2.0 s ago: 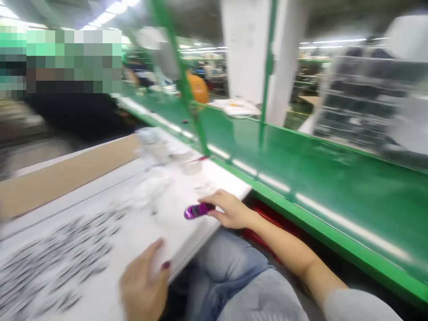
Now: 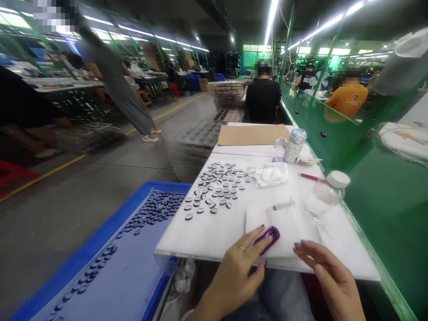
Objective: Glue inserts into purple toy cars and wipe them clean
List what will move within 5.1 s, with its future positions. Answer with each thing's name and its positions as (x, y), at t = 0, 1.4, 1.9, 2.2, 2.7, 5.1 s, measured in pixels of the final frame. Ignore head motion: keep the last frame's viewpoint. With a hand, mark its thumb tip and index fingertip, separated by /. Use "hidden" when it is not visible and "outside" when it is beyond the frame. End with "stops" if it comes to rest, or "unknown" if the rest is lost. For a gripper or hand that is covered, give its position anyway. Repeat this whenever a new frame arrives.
purple toy car: (267, 239) (272, 252) stops
clear glue syringe: (283, 206) hidden (334, 284) (327, 276) hidden hidden
left hand: (254, 258)/(266, 237) (285, 278)/(275, 236) (281, 265)/(273, 234) (282, 264)/(273, 233) (279, 262)/(273, 233) (289, 274)/(275, 233)

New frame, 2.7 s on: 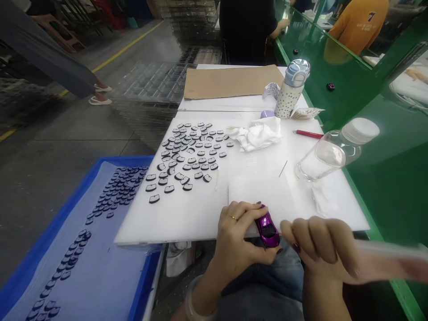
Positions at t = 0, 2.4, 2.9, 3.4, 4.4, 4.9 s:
clear glue syringe: hidden hidden hidden (346, 230) (333, 230) (332, 231)
left hand: (275, 241)/(268, 212) (286, 251)/(270, 210) (281, 252)/(268, 212) (272, 244)/(267, 211) stops

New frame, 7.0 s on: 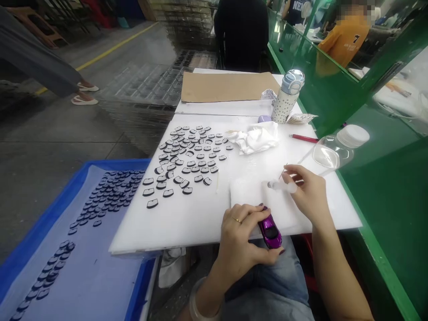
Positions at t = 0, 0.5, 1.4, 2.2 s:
thin toothpick: (282, 174) (285, 175) (286, 236) hidden
right hand: (285, 176)/(283, 174) (287, 174)/(283, 174) (285, 236)/(287, 236) (280, 186)/(279, 189)

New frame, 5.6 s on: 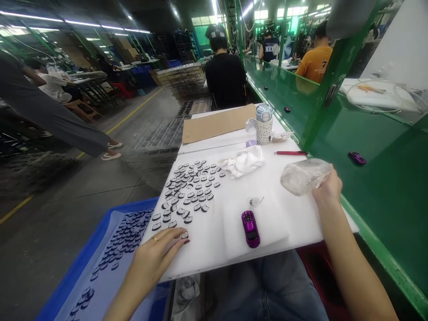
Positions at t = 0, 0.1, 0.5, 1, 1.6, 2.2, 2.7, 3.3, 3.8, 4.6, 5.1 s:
purple toy car: (250, 228) (250, 228) (250, 228) (250, 228) (250, 228) (248, 225) (248, 230) (251, 228) (247, 225) (383, 257) (383, 257)
purple toy car: (357, 158) (357, 158) (357, 158) (357, 158) (357, 158) (357, 158) (357, 158) (357, 158) (357, 158) (401, 195) (329, 209)
small white wiping tissue: (325, 177) (342, 161) (326, 148) (258, 221) (278, 225) (270, 233) (271, 233) (317, 220) (310, 204) stops
small black window insert: (184, 235) (191, 235) (233, 231) (231, 237) (233, 240) (250, 234) (252, 236) (257, 234) (255, 232) hidden hidden
left hand: (186, 242)/(189, 234) (192, 239)/(191, 227) (225, 230)/(235, 222) (224, 236)/(234, 229) (227, 245)/(237, 232) (254, 239)/(252, 226) (250, 243)/(252, 224) (259, 242)/(253, 224) (259, 264)/(243, 230) (242, 241)/(247, 237) (246, 246)/(246, 232)
right hand: (333, 158)/(325, 163) (345, 155)/(339, 154) (334, 135)/(330, 145) (249, 224)/(246, 224) (274, 227)/(267, 225) (261, 231)/(261, 232) (264, 231)/(261, 231) (304, 213)/(306, 208) (248, 233)/(254, 217) (402, 199)/(414, 203) (333, 215)/(332, 201)

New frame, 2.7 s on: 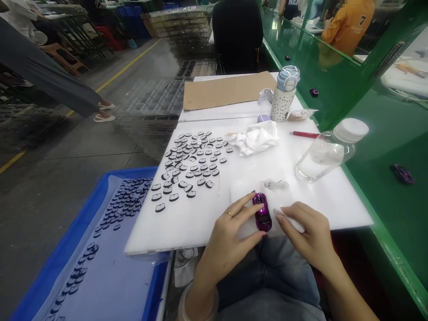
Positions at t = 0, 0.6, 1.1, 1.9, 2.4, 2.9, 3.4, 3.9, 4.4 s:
purple toy car: (262, 212) (266, 211) (266, 208) outside outside outside outside outside hidden
purple toy car: (403, 174) (403, 174) (403, 174) (424, 195) (353, 201) (258, 223) (258, 225) (262, 224) (262, 223)
clear glue syringe: (276, 185) (276, 185) (276, 185) (276, 185) (276, 185) (280, 184) (281, 181) (332, 182) (321, 213)
small white wiping tissue: (284, 217) (339, 211) (327, 192) stops
left hand: (261, 225)/(265, 206) (271, 225)/(266, 207) (273, 249)/(256, 212) (251, 221)/(258, 218) (257, 228)/(257, 214) (261, 234)/(255, 218) (254, 242)/(265, 209) (264, 237)/(264, 209) (268, 233)/(266, 207)
right hand: (279, 215)/(276, 215) (328, 202)/(333, 197) (261, 215)/(269, 200) (427, 199)/outside (357, 208)/(361, 193) (281, 193)/(280, 190) (282, 167)/(279, 171) (290, 180)/(279, 181) (409, 229)/(324, 239)

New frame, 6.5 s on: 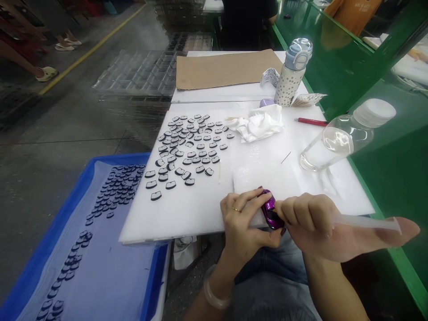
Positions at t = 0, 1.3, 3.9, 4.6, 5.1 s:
purple toy car: (272, 211) (272, 210) (266, 201) stops
clear glue syringe: (344, 220) (327, 268) (284, 172) stops
small white wiping tissue: (334, 185) (334, 185) hidden hidden (423, 148)
small black window insert: hidden hidden hidden (180, 206) (249, 209)
left hand: (282, 219)/(271, 196) (288, 222)/(271, 196) (64, 189)/(72, 184) (181, 209)/(186, 203) (243, 213)/(247, 198)
right hand: (349, 229)/(329, 233) (325, 260)/(321, 281) unknown

